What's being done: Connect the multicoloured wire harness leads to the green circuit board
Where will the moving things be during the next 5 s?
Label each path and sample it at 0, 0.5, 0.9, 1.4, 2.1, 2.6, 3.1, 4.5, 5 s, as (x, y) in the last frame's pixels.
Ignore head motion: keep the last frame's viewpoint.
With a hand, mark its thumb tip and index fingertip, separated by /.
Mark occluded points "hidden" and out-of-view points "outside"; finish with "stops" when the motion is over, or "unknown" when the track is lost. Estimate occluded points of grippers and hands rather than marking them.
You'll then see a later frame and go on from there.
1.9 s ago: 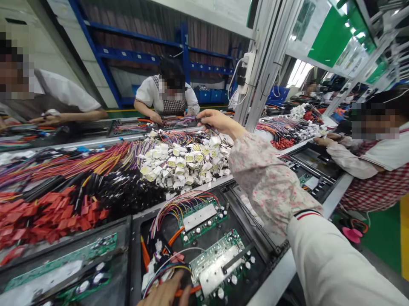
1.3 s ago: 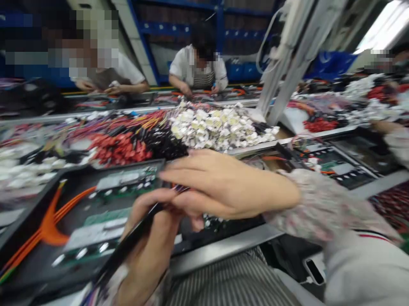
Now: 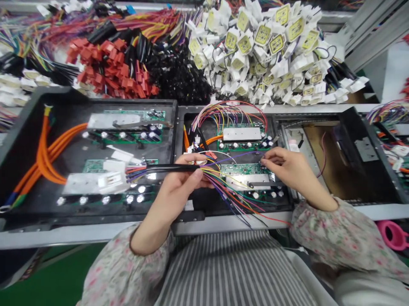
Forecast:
left hand: (203, 168)/(205, 160) (206, 165)/(205, 159) (205, 163)/(207, 156) (205, 162)/(206, 157) (207, 163)/(209, 159) (206, 164)/(208, 159) (205, 163)/(208, 157) (197, 163)/(198, 155) (197, 163)/(199, 154)
right hand: (263, 161)/(264, 163) (262, 161)/(264, 165) (273, 162)/(268, 163) (272, 162)/(270, 166) (273, 160)/(265, 163) (275, 163)/(270, 164) (275, 164)/(272, 166) (233, 163)/(233, 166) (227, 165)/(226, 168)

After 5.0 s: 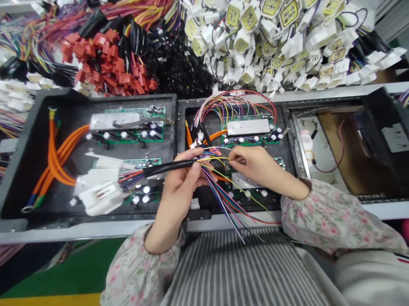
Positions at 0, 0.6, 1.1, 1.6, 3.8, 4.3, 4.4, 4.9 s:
multicoloured wire harness with white connectors: (171, 167) (171, 167) (171, 167) (172, 167) (201, 153) (188, 159) (180, 168) (178, 169)
right hand: (233, 161)/(231, 165) (233, 161)/(232, 165) (233, 161)/(232, 166) (232, 160)/(231, 166) (245, 170)/(253, 169) (250, 160)/(247, 162) (251, 160)/(248, 163) (240, 164)/(239, 167)

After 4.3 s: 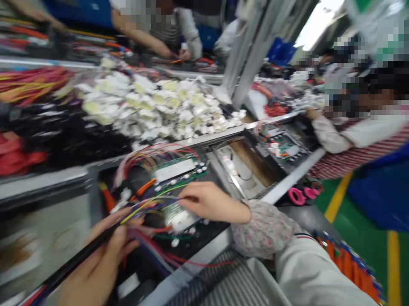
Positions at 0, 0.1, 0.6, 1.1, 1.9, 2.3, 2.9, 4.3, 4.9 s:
multicoloured wire harness with white connectors: (96, 244) (85, 262) (85, 264) (91, 261) (83, 253) (80, 257) (85, 263) (92, 265) (91, 267)
left hand: (124, 227)/(129, 213) (124, 231)/(127, 219) (110, 237)/(121, 224) (108, 236)/(121, 225) (108, 229)/(111, 209) (105, 230)/(113, 217) (116, 230)/(119, 230) (114, 232)/(121, 224) (109, 236)/(118, 223)
right hand: (174, 207)/(175, 209) (176, 206)/(175, 210) (171, 213)/(172, 216) (167, 217)/(170, 221) (172, 210)/(172, 213) (170, 211)/(170, 215) (182, 230)/(181, 232) (183, 208)/(192, 208) (172, 210)/(174, 214)

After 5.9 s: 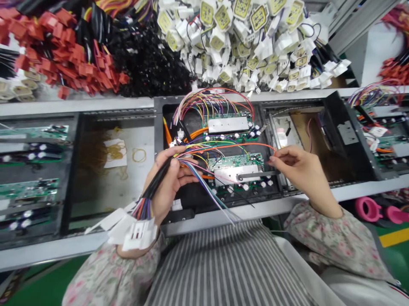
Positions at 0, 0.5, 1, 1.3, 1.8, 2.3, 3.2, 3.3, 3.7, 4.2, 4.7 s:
right hand: (270, 158)/(274, 159) (266, 160)/(270, 164) (255, 162)/(258, 168) (248, 157)/(246, 159) (245, 157)/(248, 162) (215, 159)/(213, 163) (244, 185)/(231, 180) (258, 172)/(256, 176) (256, 154)/(255, 156) (244, 160)/(252, 166) (234, 158)/(233, 163)

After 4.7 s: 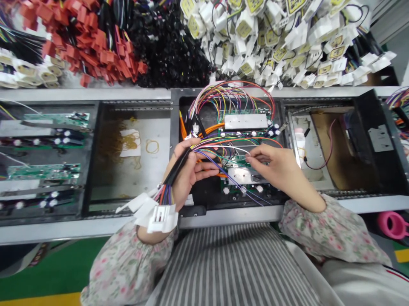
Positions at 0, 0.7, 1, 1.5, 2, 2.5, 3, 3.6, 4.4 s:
multicoloured wire harness with white connectors: (179, 165) (179, 164) (178, 166) (177, 165) (177, 166) (176, 164) (180, 163) (178, 161) (192, 153)
left hand: (202, 150)/(197, 143) (200, 151)/(199, 144) (200, 151)/(198, 144) (200, 151)/(197, 145) (199, 151)/(198, 145) (200, 151)/(197, 144) (201, 149)/(198, 144) (202, 146)/(199, 143) (195, 153)/(205, 136)
right hand: (250, 157)/(249, 162) (248, 157)/(245, 162) (243, 164)/(244, 168) (238, 157)/(236, 161) (234, 159)/(233, 164) (256, 173)/(251, 174) (267, 156)/(267, 158) (258, 170)/(264, 175) (250, 154)/(249, 157)

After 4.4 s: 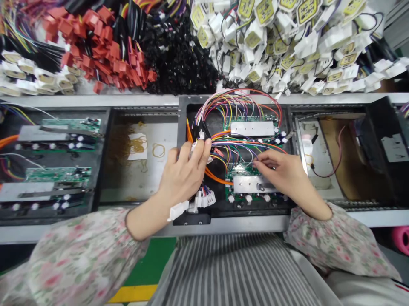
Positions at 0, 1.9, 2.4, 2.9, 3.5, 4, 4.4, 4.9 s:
multicoloured wire harness with white connectors: (199, 162) (196, 175) stops
thin wire harness with black connectors: hidden outside (324, 171) (236, 196) (202, 165) (198, 166) (200, 169) (184, 159)
left hand: (202, 161)/(211, 143) outside (319, 176)/(292, 190) (250, 211)/(252, 213) (218, 174)/(210, 169) (213, 178)/(209, 174) (214, 185)/(212, 178) (198, 164)/(203, 155)
right hand: (257, 162)/(255, 165) (325, 187)/(319, 182) unknown

